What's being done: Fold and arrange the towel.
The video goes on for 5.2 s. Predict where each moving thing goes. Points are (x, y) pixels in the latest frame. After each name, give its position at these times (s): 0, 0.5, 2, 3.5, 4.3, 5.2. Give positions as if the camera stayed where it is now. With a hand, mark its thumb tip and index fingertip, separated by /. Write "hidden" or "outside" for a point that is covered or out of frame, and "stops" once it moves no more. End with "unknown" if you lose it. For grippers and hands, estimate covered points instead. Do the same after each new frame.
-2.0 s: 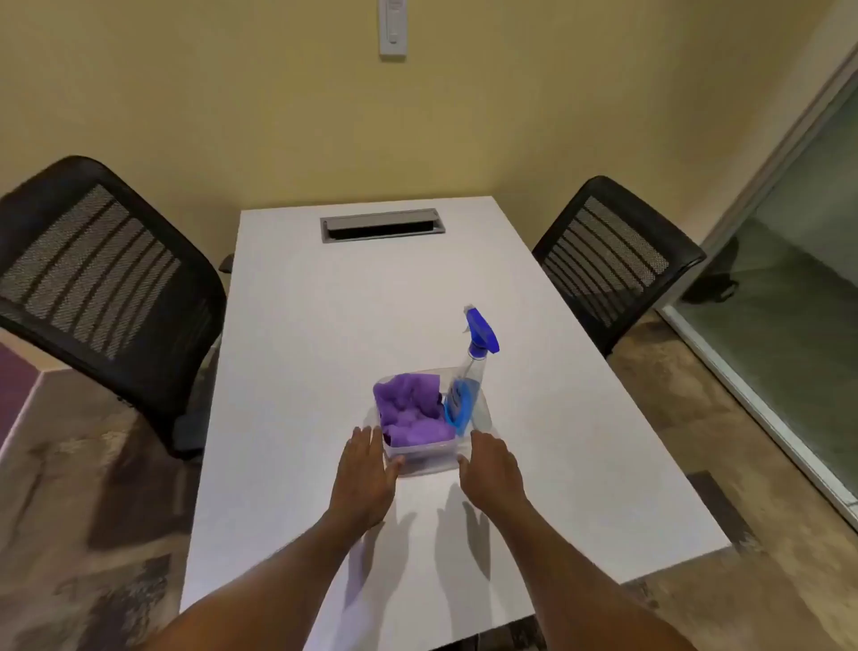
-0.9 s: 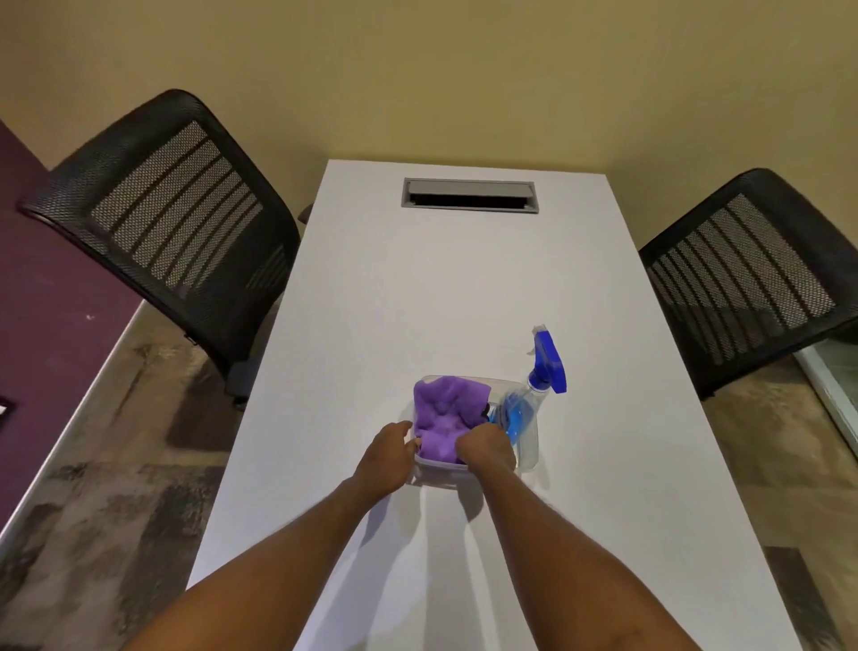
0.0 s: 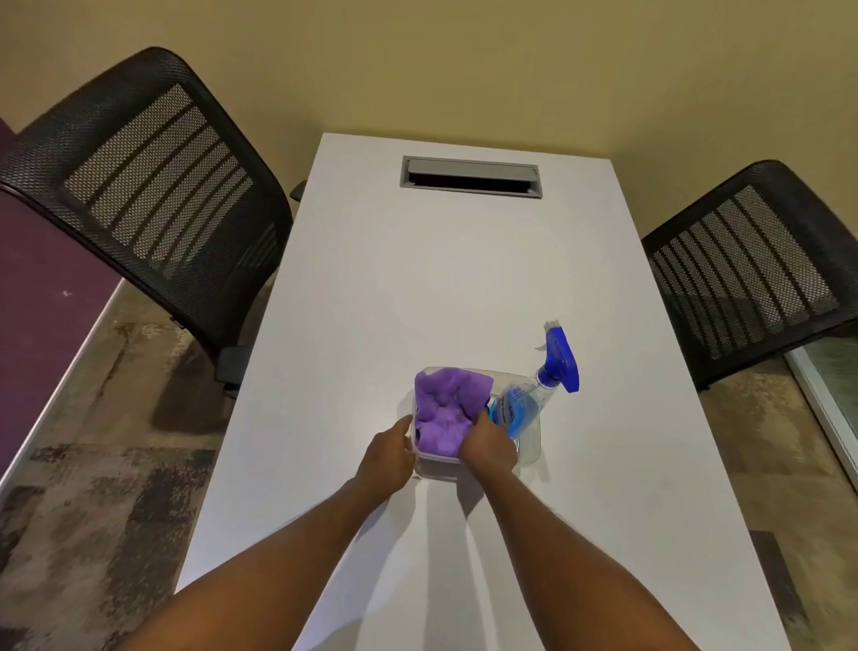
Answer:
purple towel with black trim: (449, 409) (451, 410) (451, 411) (454, 439) (441, 414) (425, 421)
left hand: (423, 439)/(426, 423) (440, 436)/(433, 425) (430, 350)/(446, 358) (387, 382)/(416, 361) (398, 383)/(413, 372) (380, 364)/(363, 313)
right hand: (485, 411)/(488, 428) (474, 424)/(480, 420) (466, 369)/(493, 367) (455, 421)/(451, 377) (459, 408)/(450, 371) (491, 483)/(467, 443)

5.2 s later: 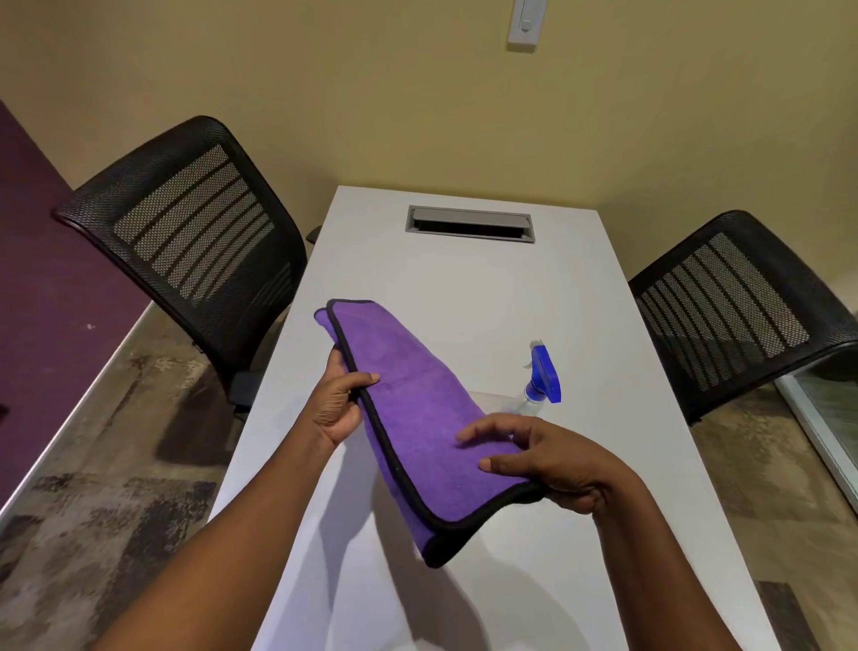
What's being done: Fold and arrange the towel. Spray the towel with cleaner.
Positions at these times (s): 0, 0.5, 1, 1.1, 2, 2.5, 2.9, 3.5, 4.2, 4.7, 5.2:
purple towel with black trim: (421, 423) (435, 449) (436, 378) (432, 377) (416, 377) (417, 385) (416, 403) (407, 403) (399, 387) (414, 381) (415, 392)
spray bottle of blue cleaner: (534, 396) (534, 396) (534, 396) (534, 396) (534, 396) (534, 396) (534, 396) (517, 414) (536, 350) (502, 435) (481, 467)
left hand: (383, 375)/(369, 331) (408, 366)/(410, 346) (408, 374)/(414, 338) (418, 379)/(421, 343) (366, 368)/(385, 359) (405, 387)/(408, 360) (405, 379)/(417, 379) (385, 368)/(400, 379) (361, 346)/(392, 366) (375, 340)/(406, 358) (380, 348)/(412, 367)
right hand: (478, 470)/(457, 436) (479, 493)/(453, 474) (516, 316)/(469, 334) (490, 309)/(460, 324) (425, 325)/(425, 333) (441, 326)/(453, 303) (452, 335)/(429, 350) (503, 411)/(539, 395) (531, 327)/(548, 322) (472, 408)/(462, 379) (460, 412)/(448, 406)

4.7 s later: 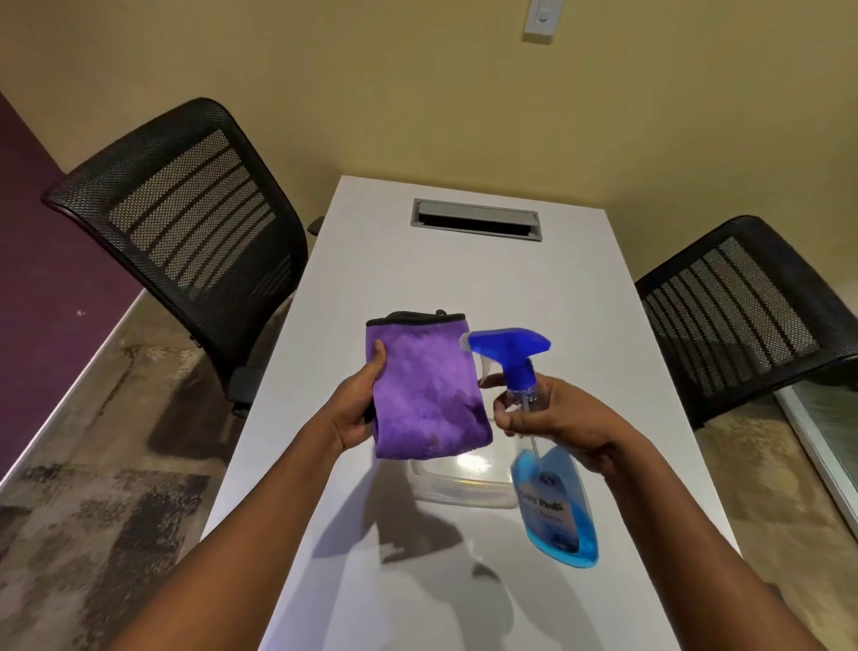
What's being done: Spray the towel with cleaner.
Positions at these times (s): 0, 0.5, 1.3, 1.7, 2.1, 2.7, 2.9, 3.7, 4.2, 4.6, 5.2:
purple towel with black trim: (426, 388) (427, 399) (430, 413) (431, 410) (429, 412) (429, 418) (436, 429) (436, 461) (436, 452) (436, 448) (435, 442)
spray bottle of blue cleaner: (539, 463) (521, 501) (514, 527) (519, 521) (515, 536) (537, 537) (552, 524) (583, 566) (558, 547) (547, 559) (559, 592)
left hand: (387, 345)/(417, 363) (393, 353)/(424, 372) (401, 368)/(431, 387) (397, 366)/(429, 386) (399, 367)/(431, 387) (398, 371)/(430, 393) (402, 380)/(433, 402) (404, 407)/(432, 430) (398, 404)/(432, 424) (405, 403)/(437, 422) (403, 396)/(434, 419)
right hand: (494, 423)/(481, 390) (484, 429)/(469, 420) (471, 469)/(452, 432) (465, 441)/(469, 446) (456, 447)/(469, 457) (470, 460)/(464, 447) (475, 457)/(480, 449) (462, 440)/(490, 468) (465, 425)/(479, 447) (461, 457)/(493, 473) (475, 496)/(486, 508)

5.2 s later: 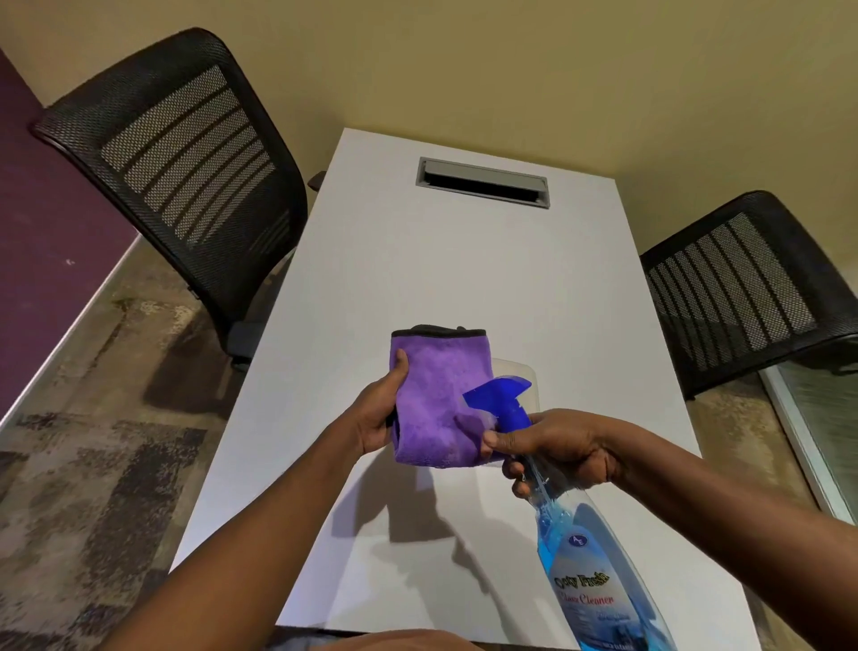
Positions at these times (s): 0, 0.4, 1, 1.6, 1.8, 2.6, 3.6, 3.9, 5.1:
purple towel with black trim: (440, 399) (443, 404) (444, 404) (444, 403) (444, 404) (444, 410) (446, 405) (446, 402) (410, 399)
spray bottle of blue cleaner: (570, 532) (570, 540) (563, 543) (564, 560) (558, 548) (550, 523) (575, 461) (575, 416) (533, 380)
left hand: (409, 352)/(438, 377) (413, 357)/(443, 381) (414, 357)/(444, 383) (415, 357)/(445, 383) (415, 358)/(444, 384) (416, 361)/(446, 387) (410, 358)/(436, 384) (412, 357)/(437, 381) (377, 356)/(400, 374)
right hand: (483, 447)/(491, 459) (484, 452)/(495, 467) (478, 453)/(491, 463) (475, 483)/(491, 490) (476, 468)/(486, 473) (480, 437)/(491, 443) (543, 414)/(526, 379) (553, 373)/(552, 346) (519, 342)/(539, 309)

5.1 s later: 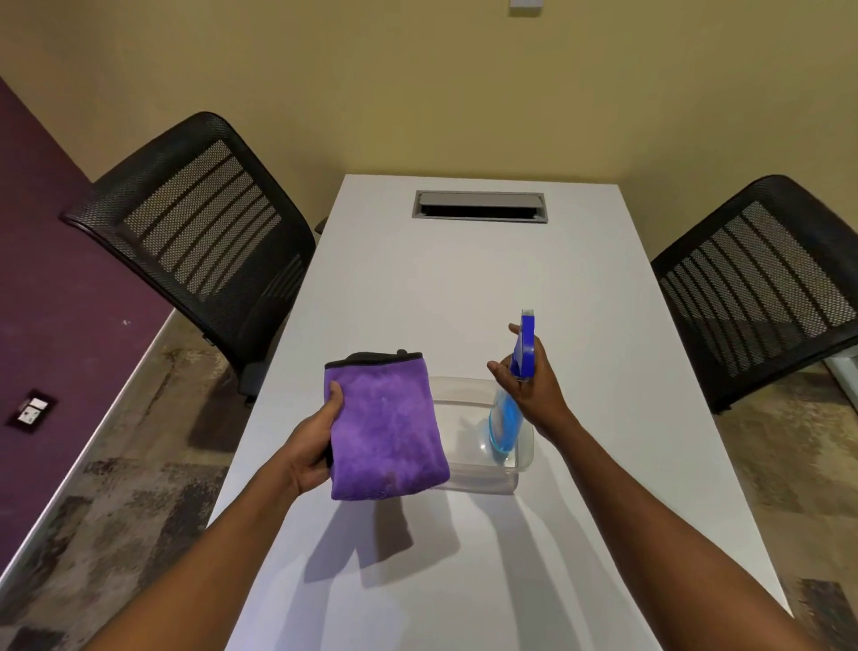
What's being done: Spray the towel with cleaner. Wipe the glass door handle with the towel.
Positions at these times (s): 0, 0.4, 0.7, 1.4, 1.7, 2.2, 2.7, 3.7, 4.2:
purple towel with black trim: (383, 427) (383, 427) (386, 425) (396, 430) (399, 427) (407, 413) (418, 412) (248, 521) outside
left hand: (345, 387)/(375, 403) (343, 389)/(373, 402) (347, 385)/(378, 399) (360, 391)/(387, 404) (361, 387)/(392, 402) (361, 378)/(395, 391) (368, 390)/(399, 390) (166, 542)/(177, 546) outside
right hand: (489, 362)/(510, 326) (487, 372)/(507, 334) (491, 374)/(515, 335) (495, 385)/(530, 359) (498, 389)/(535, 359) (554, 438)/(566, 442) (456, 432)/(443, 424) (287, 510)/(286, 478) outside/(9, 643)

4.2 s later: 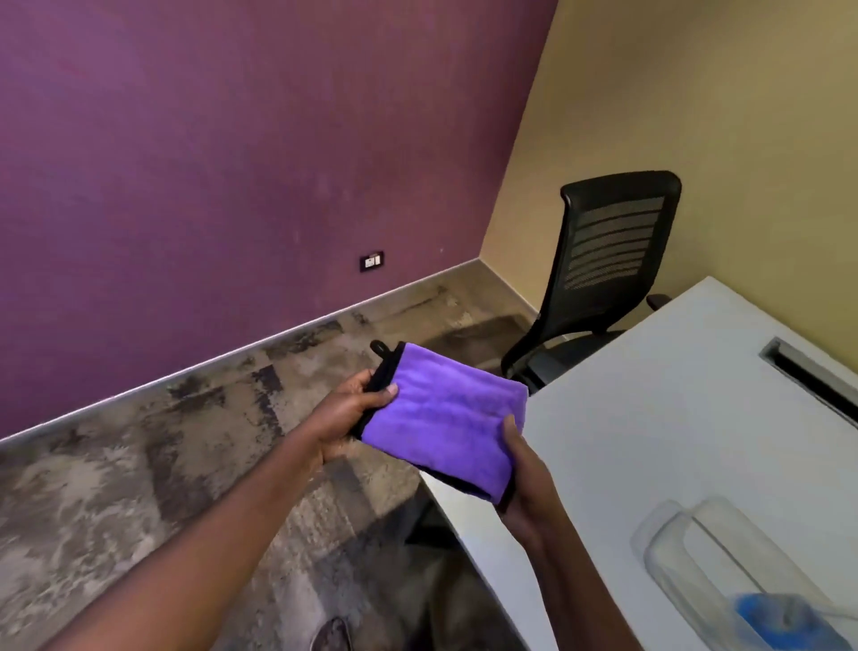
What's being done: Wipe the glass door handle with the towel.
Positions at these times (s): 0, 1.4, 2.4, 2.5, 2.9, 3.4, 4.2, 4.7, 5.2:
purple towel with black trim: (444, 419) outside outside outside hidden hidden hidden hidden hidden
left hand: (400, 392)/(400, 383) outside outside outside unknown
right hand: (497, 415)/(478, 410) outside outside outside unknown

